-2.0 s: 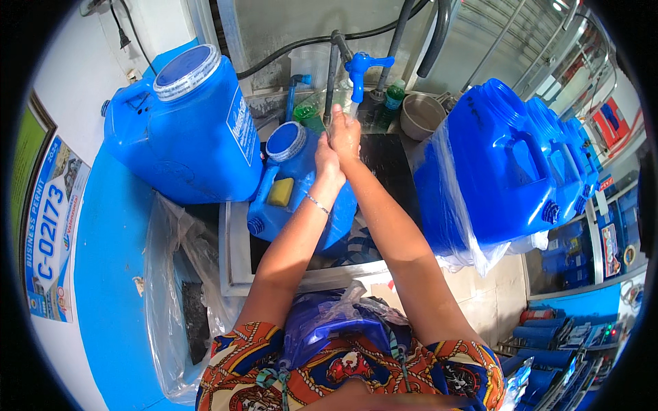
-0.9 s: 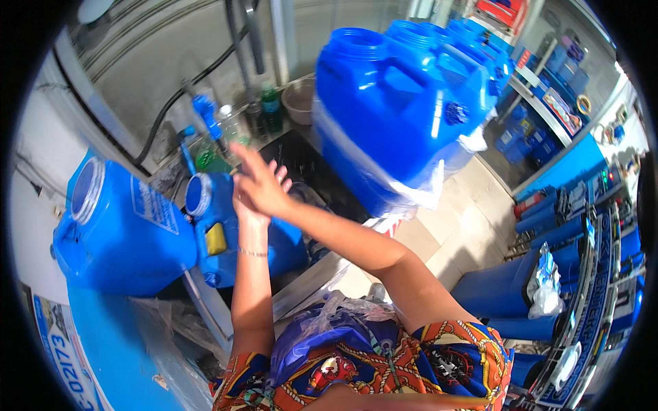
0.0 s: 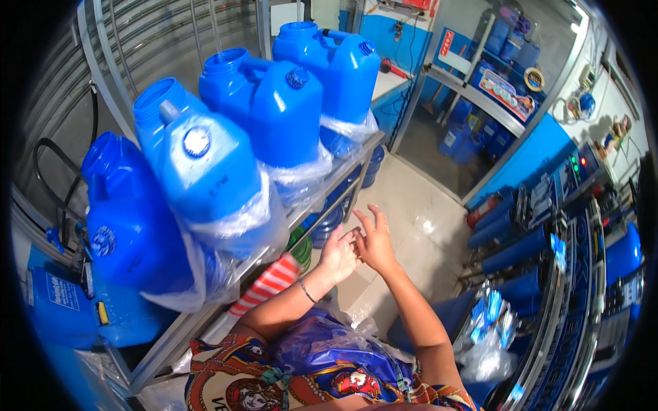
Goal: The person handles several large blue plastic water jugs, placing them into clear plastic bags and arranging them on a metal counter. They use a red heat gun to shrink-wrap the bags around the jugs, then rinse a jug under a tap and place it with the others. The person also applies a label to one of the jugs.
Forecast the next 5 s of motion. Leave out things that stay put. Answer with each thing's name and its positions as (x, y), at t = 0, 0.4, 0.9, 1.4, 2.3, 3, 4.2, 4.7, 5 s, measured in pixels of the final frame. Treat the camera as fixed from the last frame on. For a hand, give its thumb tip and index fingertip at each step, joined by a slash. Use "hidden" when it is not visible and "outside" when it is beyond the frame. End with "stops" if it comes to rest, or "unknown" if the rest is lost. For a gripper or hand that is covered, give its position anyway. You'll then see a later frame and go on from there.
blue water jug with black tape on its handle: (334, 82) (334, 82) (329, 74) (327, 72) stops
left hand: (339, 223)/(361, 226) (379, 155)/(384, 155) (350, 139)/(322, 129) (359, 127)/(334, 124) (283, 82)/(270, 77) (274, 96)/(266, 90) stops
right hand: (357, 233)/(353, 211) (387, 154)/(383, 133) (350, 64)/(351, 35) (358, 58)/(353, 34) (267, 72)/(259, 66) (224, 110)/(215, 102) (232, 116)/(223, 102) stops

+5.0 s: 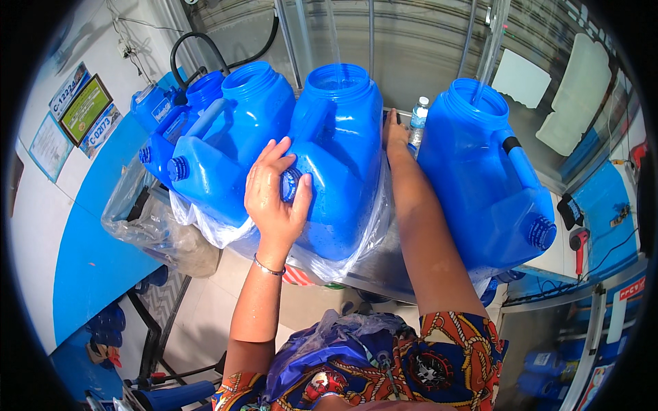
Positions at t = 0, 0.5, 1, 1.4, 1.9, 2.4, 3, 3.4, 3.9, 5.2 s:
blue water jug with black tape on its handle: (481, 185) (481, 185) (481, 185) (481, 185) (481, 185) (481, 185) (481, 185) (481, 185) (481, 185) (447, 196)
right hand: (386, 128)/(395, 107) (385, 116)/(393, 106) (385, 126)/(395, 107) (385, 128)/(394, 107) (386, 128)/(395, 107) (387, 128)/(394, 108) (388, 129)/(394, 128) (386, 226)/(381, 202) (541, 241)/(548, 201) (451, 270)/(494, 207)

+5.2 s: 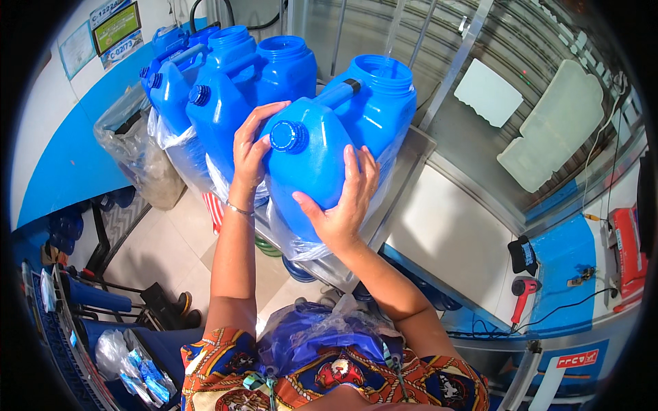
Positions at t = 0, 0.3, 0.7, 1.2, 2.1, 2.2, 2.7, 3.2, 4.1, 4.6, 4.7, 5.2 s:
blue water jug with black tape on its handle: (334, 149) (333, 151) (333, 153) (335, 151) (336, 143) (339, 148) (349, 153) stops
left hand: (272, 137)/(283, 107) (277, 138)/(287, 108) (277, 137)/(289, 107) (275, 138)/(288, 108) (273, 153)/(270, 125) (290, 154)/(285, 124) (326, 144)/(300, 98) (323, 142)/(295, 102) (329, 135)/(300, 101) stops
right hand: (291, 195)/(347, 146) (301, 200)/(356, 151) (304, 204)/(357, 153) (304, 207)/(357, 155) (307, 217)/(343, 163) (320, 221)/(341, 174) (417, 224)/(415, 206) (399, 137)/(395, 119) (381, 123)/(376, 119) stops

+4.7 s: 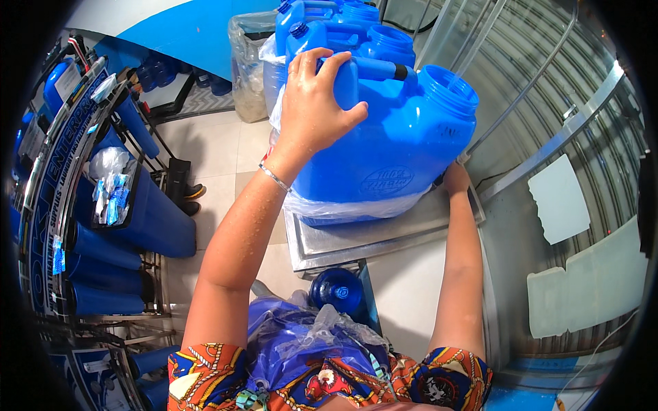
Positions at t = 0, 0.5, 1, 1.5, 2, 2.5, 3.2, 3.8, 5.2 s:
left hand: (359, 100)/(346, 56) (359, 103)/(347, 58) (359, 99)/(347, 56) (360, 99)/(347, 56) (359, 98)/(347, 55) (347, 94)/(339, 50) (329, 86)/(322, 48) (331, 86)/(323, 48) (341, 96)/(333, 53)
right hand: (447, 168)/(445, 159) (449, 167)/(447, 163) (448, 167)/(447, 162) (448, 167)/(447, 162) (439, 193)/(448, 177) (414, 299)/(428, 288) (385, 315)/(402, 299) (387, 311)/(401, 301) (386, 295)/(400, 278)

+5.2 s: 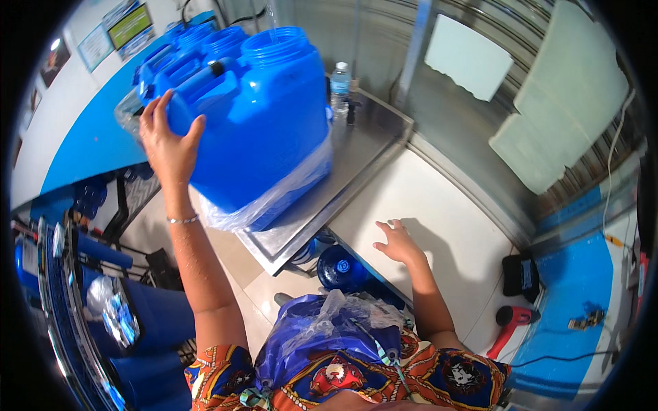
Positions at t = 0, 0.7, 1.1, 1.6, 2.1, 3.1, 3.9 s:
right hand: (374, 247)/(378, 224) (361, 243)/(357, 218) (363, 232)/(359, 209) (357, 112)/(356, 93) (362, 101)/(356, 93) (362, 100)/(359, 96) (365, 103)/(357, 90)

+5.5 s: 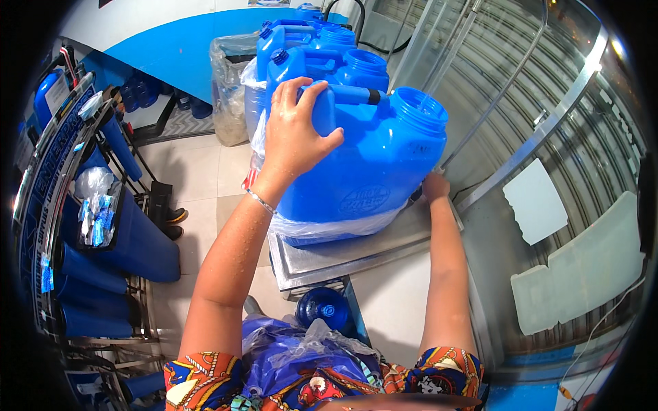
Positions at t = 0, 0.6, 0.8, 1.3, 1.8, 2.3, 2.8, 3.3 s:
blue water jug with black tape on its handle: (358, 162) (358, 162) (358, 162) (358, 162) (364, 163) (351, 181) (313, 186) (305, 184)
left hand: (335, 128)/(325, 85) (335, 123)/(326, 80) (335, 123)/(325, 79) (336, 124)/(324, 78) (330, 113)/(319, 79) (319, 101)/(294, 63) (300, 99)/(301, 66) (298, 104)/(298, 68)
right hand: (428, 179)/(427, 177) (427, 181)/(427, 172) (426, 186)/(426, 176) (422, 189)/(425, 178) (428, 122)/(419, 115) (435, 186)/(414, 187) (409, 196)/(411, 182) (412, 172)/(411, 175)

